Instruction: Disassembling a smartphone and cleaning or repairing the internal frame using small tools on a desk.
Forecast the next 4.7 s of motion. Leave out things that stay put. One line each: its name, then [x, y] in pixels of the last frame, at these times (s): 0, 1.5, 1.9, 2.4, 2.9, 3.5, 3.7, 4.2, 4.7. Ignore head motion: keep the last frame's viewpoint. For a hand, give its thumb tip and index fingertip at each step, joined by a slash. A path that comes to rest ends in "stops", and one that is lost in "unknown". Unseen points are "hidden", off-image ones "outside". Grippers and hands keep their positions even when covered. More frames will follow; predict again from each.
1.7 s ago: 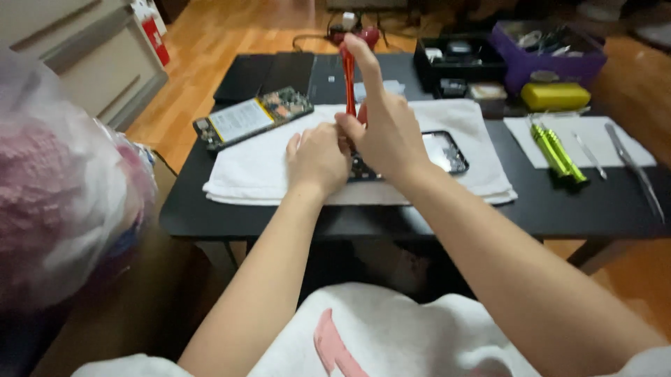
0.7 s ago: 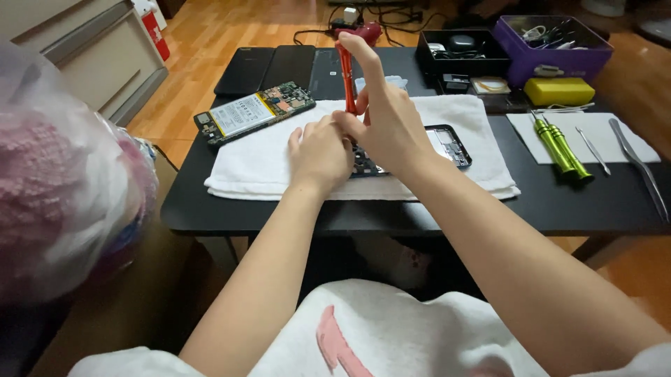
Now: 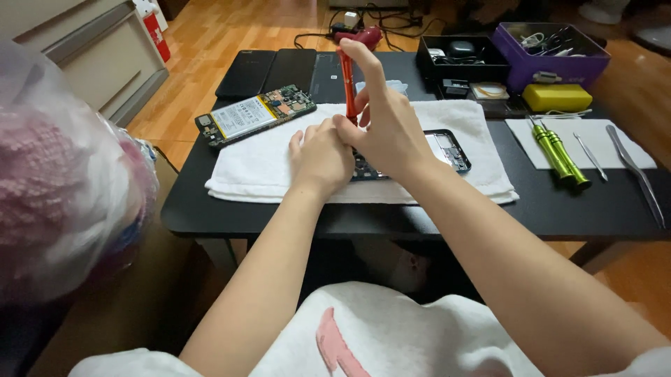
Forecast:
red precision screwdriver: [349, 89] [351, 89] [352, 87] [350, 90] [351, 90] [370, 91] [362, 92] stops
left hand: [339, 142]/[351, 131] [338, 153]/[354, 138] [338, 151]/[353, 137] [337, 153]/[354, 140] [339, 153]/[354, 134] [336, 152]/[354, 147] [341, 149]/[356, 135] [335, 151]/[351, 148] [336, 153]/[354, 146]
right hand: [337, 121]/[345, 45] [347, 124]/[348, 48] [349, 121]/[354, 45] [347, 124]/[347, 50] [346, 123]/[352, 47] [366, 120]/[381, 52] [347, 124]/[369, 52] [360, 123]/[373, 51] [349, 125]/[370, 47]

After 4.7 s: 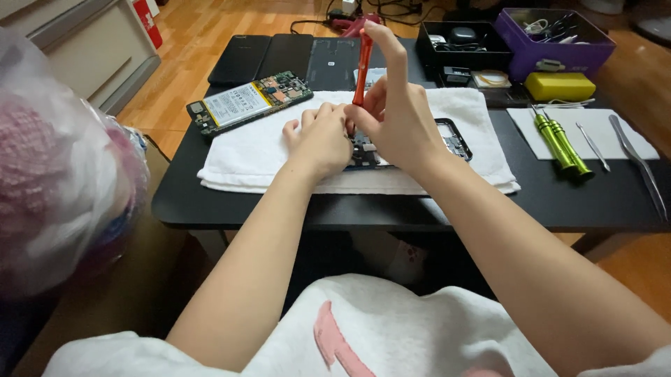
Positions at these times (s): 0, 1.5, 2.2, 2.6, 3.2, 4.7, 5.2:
red precision screwdriver: [362, 75] [368, 77] [360, 79] [363, 76] [360, 76] [413, 81] [414, 80]
left hand: [333, 142]/[352, 135] [333, 141]/[351, 133] [337, 139]/[349, 128] [333, 142]/[349, 136] [336, 143]/[349, 134] [343, 123]/[343, 121] [354, 124]/[355, 131]
right hand: [347, 112]/[370, 29] [351, 114]/[382, 33] [347, 117]/[366, 40] [352, 112]/[371, 31] [348, 112]/[367, 29] [390, 104]/[440, 40] [392, 100]/[440, 46]

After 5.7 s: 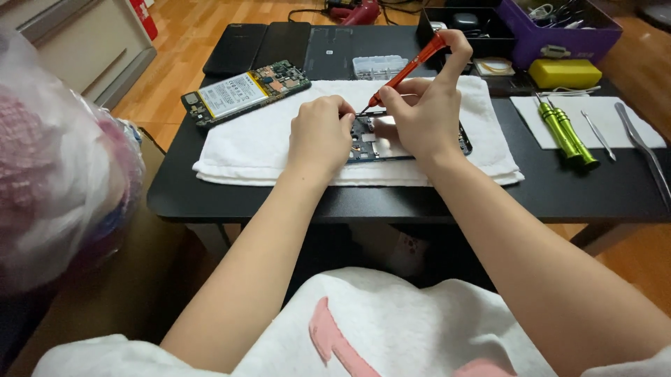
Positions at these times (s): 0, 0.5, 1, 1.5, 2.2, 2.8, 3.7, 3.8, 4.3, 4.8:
red precision screwdriver: [407, 70] [417, 72] [420, 73] [420, 72] [416, 71] [414, 73] [482, 80] [483, 80] [481, 85] [482, 87]
left hand: [348, 115]/[353, 119] [348, 118]/[353, 121] [347, 117]/[357, 123] [351, 118]/[356, 122] [345, 102]/[351, 103] [341, 115]/[347, 105] [376, 81]/[380, 78] [376, 78]/[378, 78] [355, 74]/[372, 69] [366, 71]/[373, 76]
right hand: [386, 89]/[430, 42] [398, 93]/[442, 44] [404, 91]/[445, 43] [400, 88]/[448, 40] [395, 88]/[442, 43] [394, 88]/[440, 45] [466, 81]/[527, 53] [468, 80]/[528, 53] [463, 84]/[524, 57] [464, 85]/[524, 56]

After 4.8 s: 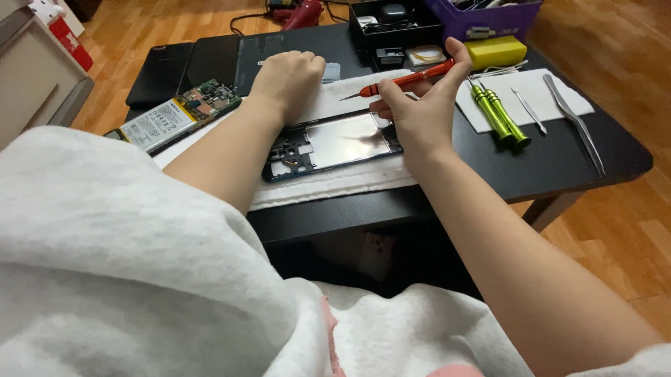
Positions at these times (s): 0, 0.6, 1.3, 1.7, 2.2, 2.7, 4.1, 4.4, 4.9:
red precision screwdriver: [405, 81] [404, 80] [308, 77] [290, 79] [283, 80] [260, 79] [275, 74] [266, 76] [268, 78]
left hand: [300, 77]/[309, 80] [290, 81]/[309, 80] [263, 137]/[275, 127] [265, 137]/[276, 125] [265, 138]/[270, 121] [268, 139]/[277, 128] [275, 137]/[289, 134] [274, 135]/[288, 133] [274, 139]/[288, 122]
right hand: [386, 81]/[439, 44] [388, 82]/[448, 40] [295, 96]/[319, 22] [281, 99]/[296, 25] [276, 103]/[283, 30] [260, 103]/[243, 25] [269, 114]/[269, 23] [276, 111]/[255, 27] [267, 114]/[257, 26]

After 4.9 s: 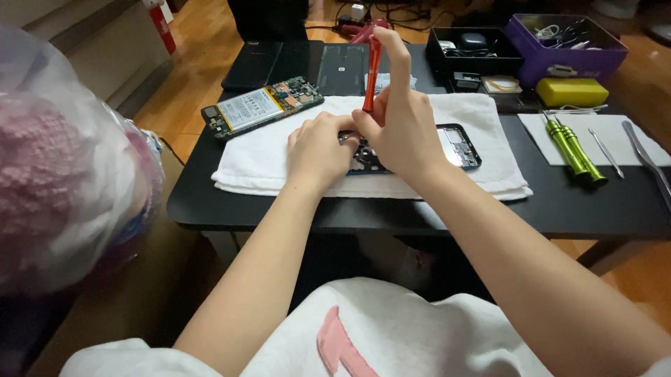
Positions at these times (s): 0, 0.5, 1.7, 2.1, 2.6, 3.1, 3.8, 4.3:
left hand: [353, 138]/[367, 125] [353, 139]/[364, 128] [356, 131]/[362, 139] [353, 140]/[358, 129] [357, 137]/[350, 122] [355, 136]/[363, 134] stops
right hand: [359, 113]/[379, 35] [358, 118]/[383, 32] [360, 108]/[369, 32] [352, 116]/[378, 33] [359, 114]/[391, 37] [374, 117]/[390, 32] [370, 116]/[386, 32] [367, 115]/[396, 34]

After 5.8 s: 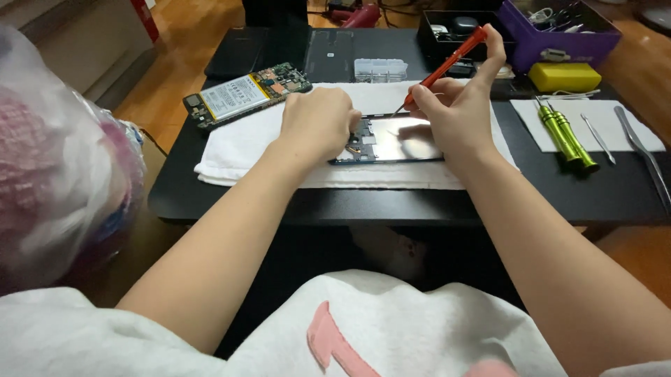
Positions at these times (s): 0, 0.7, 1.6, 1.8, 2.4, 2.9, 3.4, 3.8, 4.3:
red precision screwdriver: [445, 67] [430, 81] [472, 73] [500, 76] [380, 137] [420, 72] [400, 60] stops
black phone inner frame with metal plate: [399, 138] [399, 138] [390, 136] [385, 115] [387, 109] [397, 122] [398, 130] stops
left hand: [352, 114]/[339, 141] [344, 108]/[350, 123] [342, 172]/[320, 90] [342, 138]/[319, 79] [347, 138]/[322, 83] [356, 149]/[336, 82] [366, 94]/[366, 93] [378, 85]/[374, 81] [367, 85]/[368, 86]
right hand: [414, 86]/[479, 27] [414, 87]/[467, 54] [441, 69]/[444, 76] [471, 61]/[454, 81] [373, 160]/[375, 150] [391, 78]/[409, 70] [391, 84]/[394, 74] [394, 83]/[388, 73] [392, 71]/[389, 68]

